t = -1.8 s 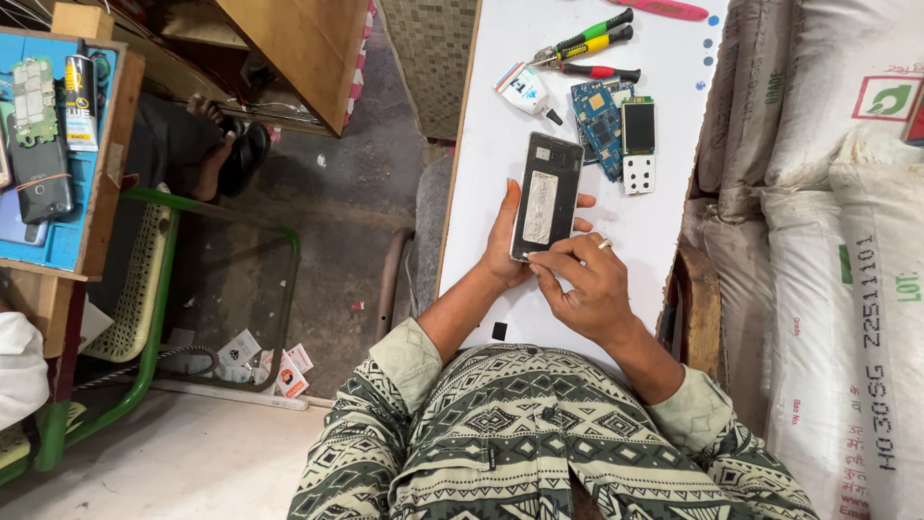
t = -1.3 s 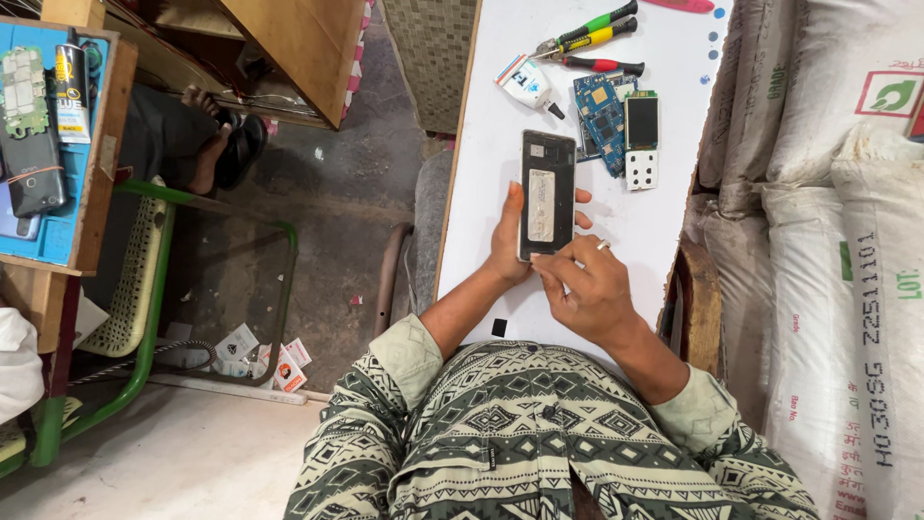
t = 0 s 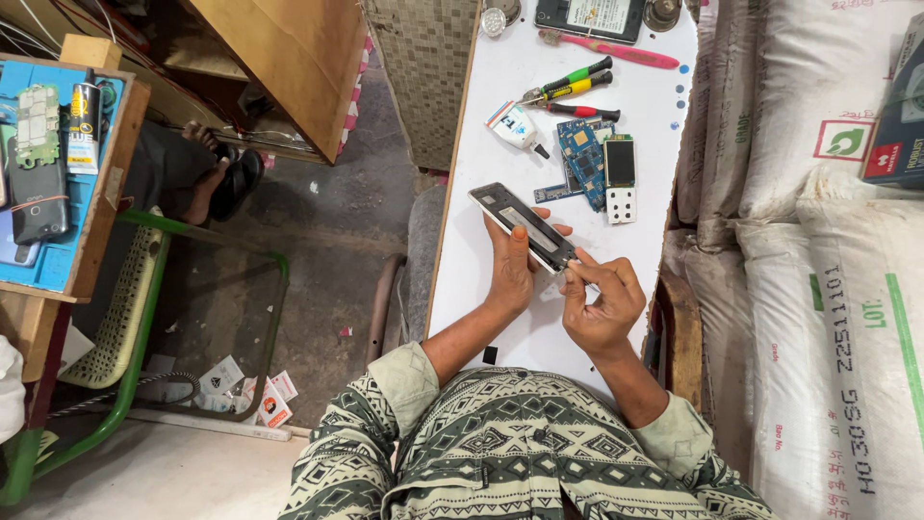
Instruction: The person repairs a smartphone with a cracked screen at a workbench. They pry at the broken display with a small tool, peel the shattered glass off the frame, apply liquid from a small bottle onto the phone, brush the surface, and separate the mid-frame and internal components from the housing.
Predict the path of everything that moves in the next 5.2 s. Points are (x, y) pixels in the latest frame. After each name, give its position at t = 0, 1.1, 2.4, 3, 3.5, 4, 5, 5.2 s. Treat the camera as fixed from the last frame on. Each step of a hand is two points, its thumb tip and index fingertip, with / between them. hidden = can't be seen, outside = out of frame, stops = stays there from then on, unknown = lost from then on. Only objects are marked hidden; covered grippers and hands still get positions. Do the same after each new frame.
black mid-frame with circuit board: (525, 225) (523, 227) (516, 232) (520, 231) (520, 228) (521, 241) stops
small metal pry tool: (572, 261) (561, 276) (554, 277) (563, 269) (573, 283) (566, 268) (563, 273) (559, 274)
left hand: (517, 228)/(514, 203) (512, 226)/(531, 202) (479, 218)/(536, 204) (492, 222)/(549, 221) (491, 220)/(542, 205) (454, 222)/(538, 206) (472, 210)/(554, 213) (471, 210)/(552, 217)
right hand: (567, 268)/(572, 266) (560, 281)/(556, 279) (563, 285)/(554, 278) (558, 278)/(564, 269) (575, 285)/(577, 280) (566, 268)/(568, 260) (562, 275)/(561, 271) (560, 275)/(559, 273)

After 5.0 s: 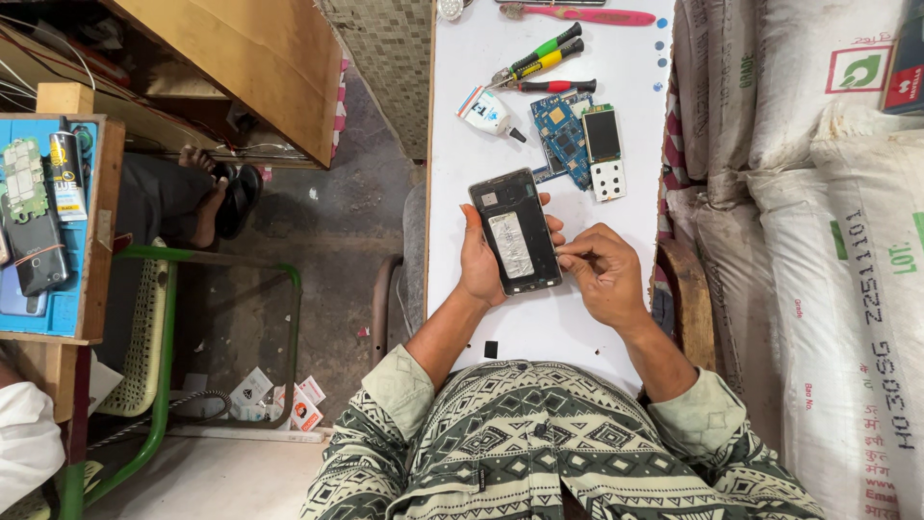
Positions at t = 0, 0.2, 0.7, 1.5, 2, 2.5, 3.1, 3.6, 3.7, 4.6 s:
silver phone housing with battery: (514, 234) (512, 234) (510, 234) (510, 234) (511, 233) (508, 230) (495, 215) (513, 222) (511, 223) (496, 222)
black mid-frame with circuit board: (517, 231) (515, 231) (512, 231) (513, 232) (514, 230) (515, 229) (533, 230) (587, 240) (601, 262) (645, 256)
left hand: (459, 203)/(544, 195) (458, 203)/(542, 200) (456, 201)/(541, 200) (456, 207)/(539, 200) (457, 201)/(542, 198) (466, 204)/(536, 188) (501, 235)/(526, 186) (486, 226)/(525, 179) (473, 224)/(521, 179) (441, 217)/(503, 177)
right hand: (561, 256)/(559, 253) (559, 257)/(557, 255) (555, 258)/(556, 256) (561, 263)/(562, 261) (562, 265)/(563, 263) (569, 254)/(569, 248) (523, 295)/(560, 217) (545, 287)/(577, 225) (553, 295)/(581, 232) (594, 290)/(611, 221)

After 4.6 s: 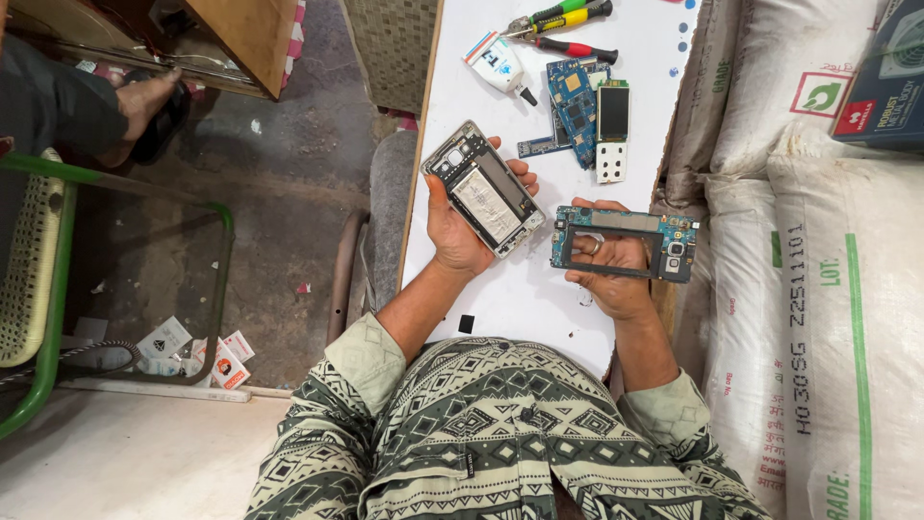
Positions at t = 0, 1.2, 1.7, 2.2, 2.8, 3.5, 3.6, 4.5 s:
silver phone housing with battery: (482, 189) (503, 198) (507, 200) (497, 204) (510, 209) stops
black mid-frame with circuit board: (624, 244) (635, 234) (638, 235) (640, 231) (646, 213) stops
left hand: (425, 176)/(495, 142) (500, 189)/(531, 164) (507, 188)/(533, 172) (496, 191)/(527, 177) (524, 204)/(513, 154) (527, 203)/(526, 173) stops
right hand: (570, 272)/(595, 204) (591, 283)/(593, 204) (594, 288)/(594, 207) (625, 293)/(587, 212) (699, 261)/(592, 220) stops

